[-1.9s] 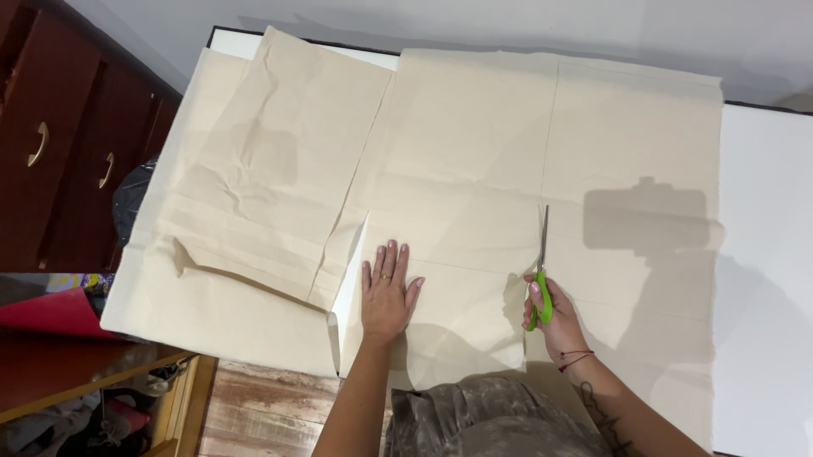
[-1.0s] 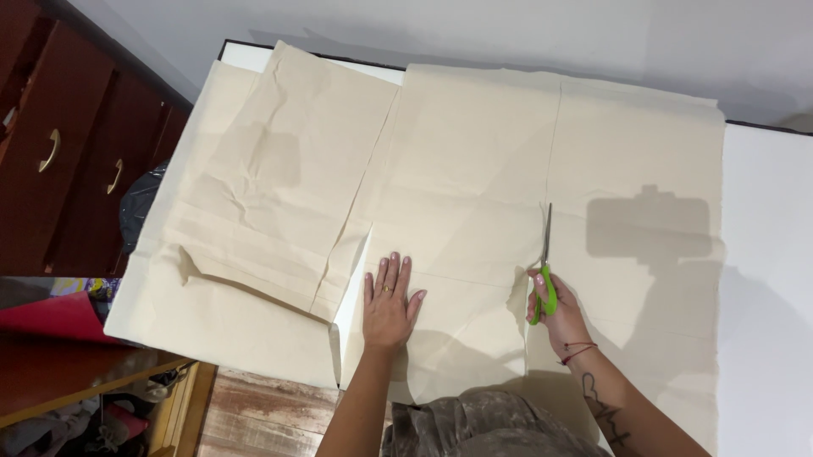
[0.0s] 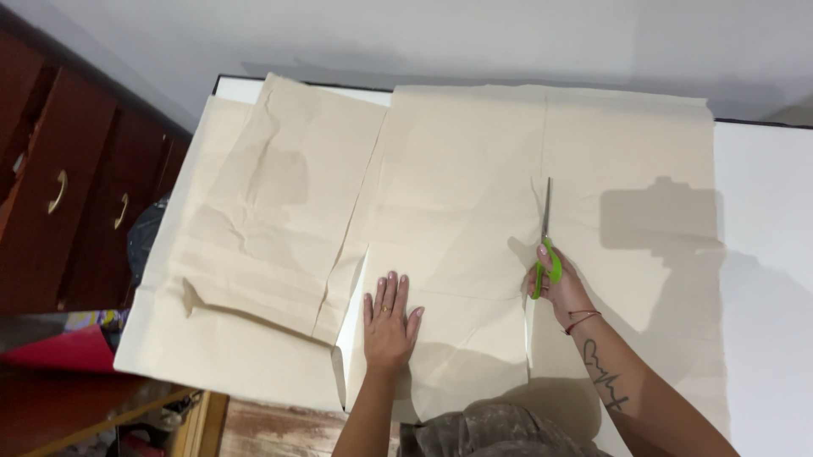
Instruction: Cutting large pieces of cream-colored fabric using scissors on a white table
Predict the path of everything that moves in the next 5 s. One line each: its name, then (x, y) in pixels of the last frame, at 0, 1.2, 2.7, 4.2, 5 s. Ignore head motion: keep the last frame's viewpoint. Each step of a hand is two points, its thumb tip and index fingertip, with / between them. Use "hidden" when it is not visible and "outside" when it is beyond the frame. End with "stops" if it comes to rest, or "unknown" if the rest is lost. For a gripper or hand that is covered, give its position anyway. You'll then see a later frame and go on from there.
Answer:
green-handled scissors: (545, 242) (545, 214) (548, 178) (549, 138) (644, 252)
right hand: (539, 244)/(533, 257) (534, 218)/(534, 235) (537, 178)/(537, 199) (538, 136)/(530, 151) (654, 283)/(660, 243)

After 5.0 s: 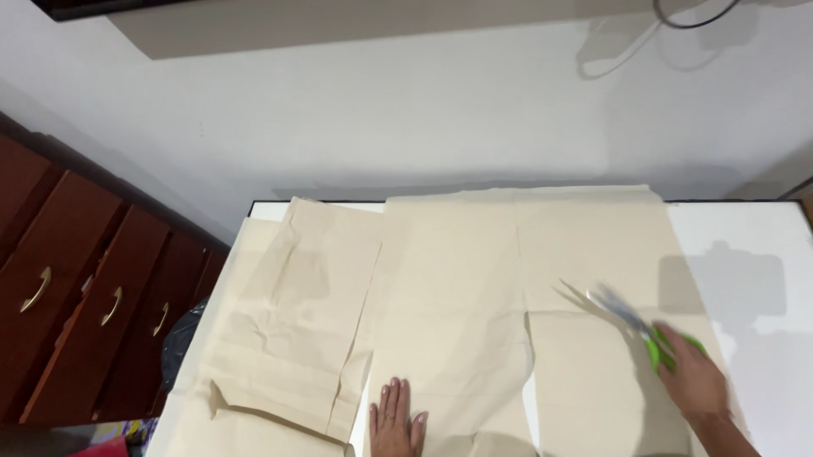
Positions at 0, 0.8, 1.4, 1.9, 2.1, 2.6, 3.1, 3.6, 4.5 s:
green-handled scissors: (644, 330) (731, 455) (578, 366) (577, 391) (560, 362) (542, 317) (534, 312) (536, 315) (523, 287)
long rectangular cream fabric piece: (619, 362) (658, 442) (649, 405) stops
wide cream fabric piece: (451, 371) (462, 433) (458, 419) (465, 426) (466, 427) (464, 417) stops
left hand: (425, 411)/(403, 380) outside (520, 393)/(517, 379) (501, 372)/(500, 368) (505, 380)/(503, 379) (461, 368)/(440, 338) (455, 376)/(428, 348) stops
right hand: (661, 362)/(657, 320) outside/(738, 443) (580, 396)/(573, 370) (591, 395)/(563, 405) (568, 369)/(543, 373) (540, 328)/(537, 336) (530, 324)/(530, 325) (532, 327)/(530, 325) (519, 300)/(525, 314)

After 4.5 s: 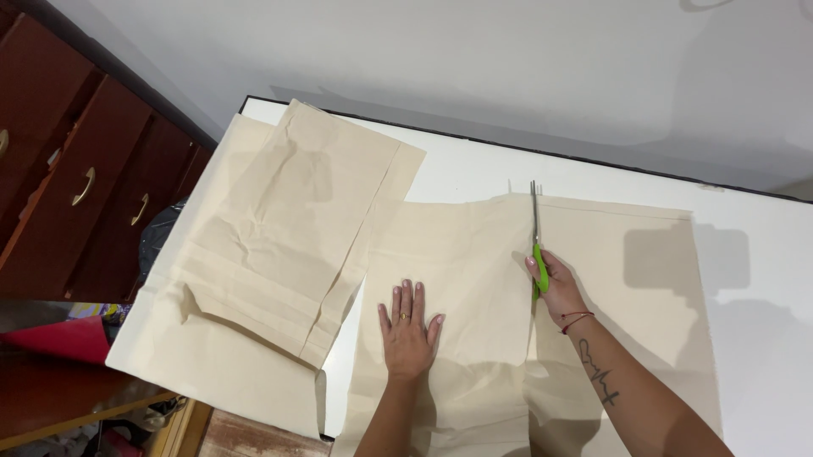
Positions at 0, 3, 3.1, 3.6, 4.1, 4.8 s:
green-handled scissors: (536, 242) hidden outside outside (592, 455) outside
long rectangular cream fabric piece: (622, 363) (617, 357) (623, 358) (688, 384) (509, 309) (485, 342)
left hand: (441, 315)/(418, 285) (572, 238)/(573, 194) (584, 241)/(578, 197) (550, 200)/(566, 165) (343, 153)/(337, 123) (289, 206)/(284, 181)

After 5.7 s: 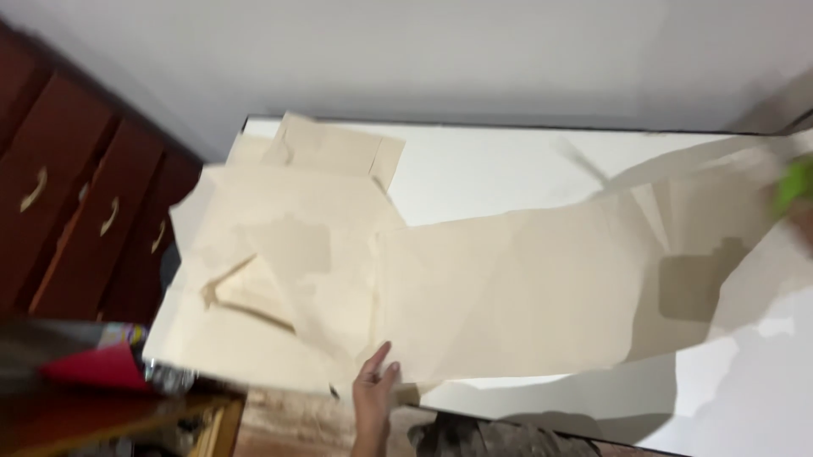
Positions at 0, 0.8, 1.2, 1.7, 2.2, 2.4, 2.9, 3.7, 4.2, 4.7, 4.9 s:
green-handled scissors: hidden (559, 401) outside (410, 428) (412, 424) (412, 427) (411, 424) (412, 411) (412, 415) (407, 394) (407, 395)
long rectangular cream fabric piece: (584, 286) (583, 292) (547, 300) (550, 313) stops
left hand: (394, 364)/(386, 344) (406, 391)/(406, 379) (404, 390)/(397, 400) (405, 396)/(405, 400) (406, 396)/(405, 400) (407, 397)/(404, 400) (407, 401)/(403, 407) (408, 412)/(405, 417) (397, 366)/(395, 335) stops

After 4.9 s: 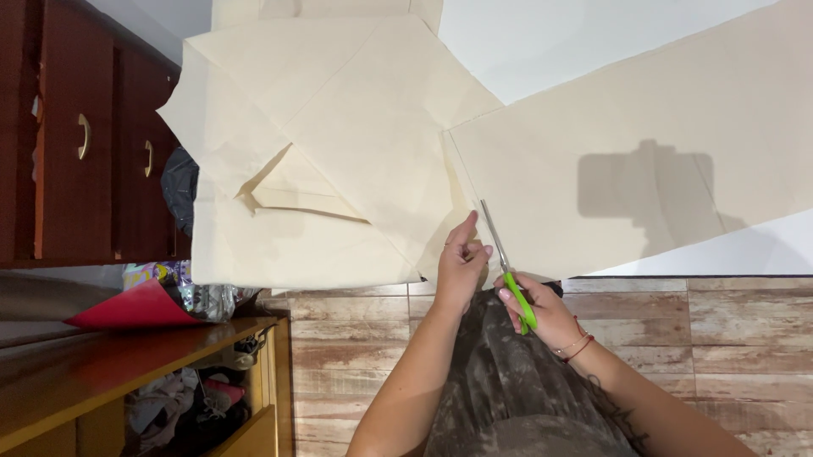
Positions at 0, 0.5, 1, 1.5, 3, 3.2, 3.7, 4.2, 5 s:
green-handled scissors: (507, 272) (496, 247) (498, 254) (496, 236) (483, 218) (486, 223) (480, 205) (476, 203) (492, 177)
thin cream fabric strip: hidden hidden hidden hidden (471, 222) (471, 223) (465, 207) (464, 206) (473, 200)
left hand: (486, 250)/(471, 217) (487, 251)/(471, 217) (484, 245)/(474, 213) (476, 213)/(462, 181) (473, 222)/(458, 188) (468, 200)/(454, 170) (459, 187)/(446, 155) (458, 186)/(444, 155) (459, 197)/(444, 163)
right hand: (500, 289)/(497, 291) (487, 257)/(484, 266) (490, 270)/(489, 277) (488, 251)/(484, 254) (473, 234)/(476, 243) (478, 240)/(479, 246) (474, 222)/(473, 224) (470, 223)/(472, 229) (471, 204)/(478, 186)

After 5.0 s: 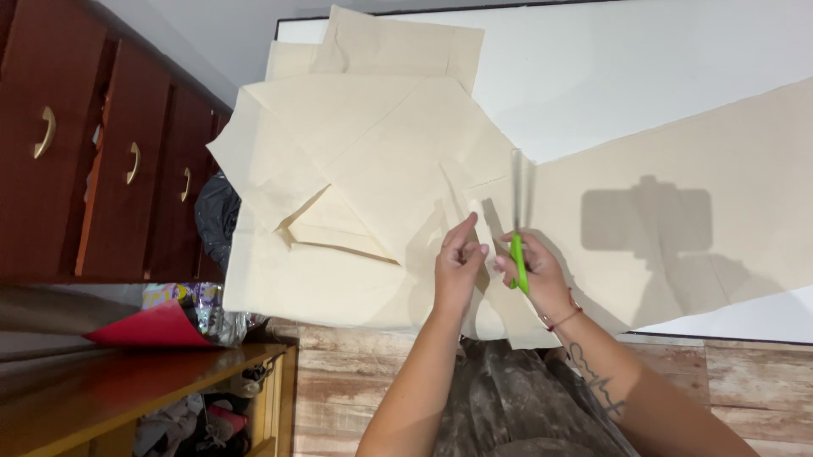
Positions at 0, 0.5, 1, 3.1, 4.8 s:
green-handled scissors: (517, 234) (748, 327) outside (760, 164) outside
long rectangular cream fabric piece: (686, 216) (686, 216) (686, 216) (607, 186) (717, 178)
thin cream fabric strip: (498, 254) (718, 312) hidden hidden hidden
left hand: (484, 250)/(472, 217) (540, 239)/(537, 213) (483, 254)/(466, 235) (527, 368)/(520, 387) (571, 394)/(563, 381)
right hand: (496, 258)/(503, 240) (727, 323)/(747, 305) outside (749, 179)/(757, 167) outside

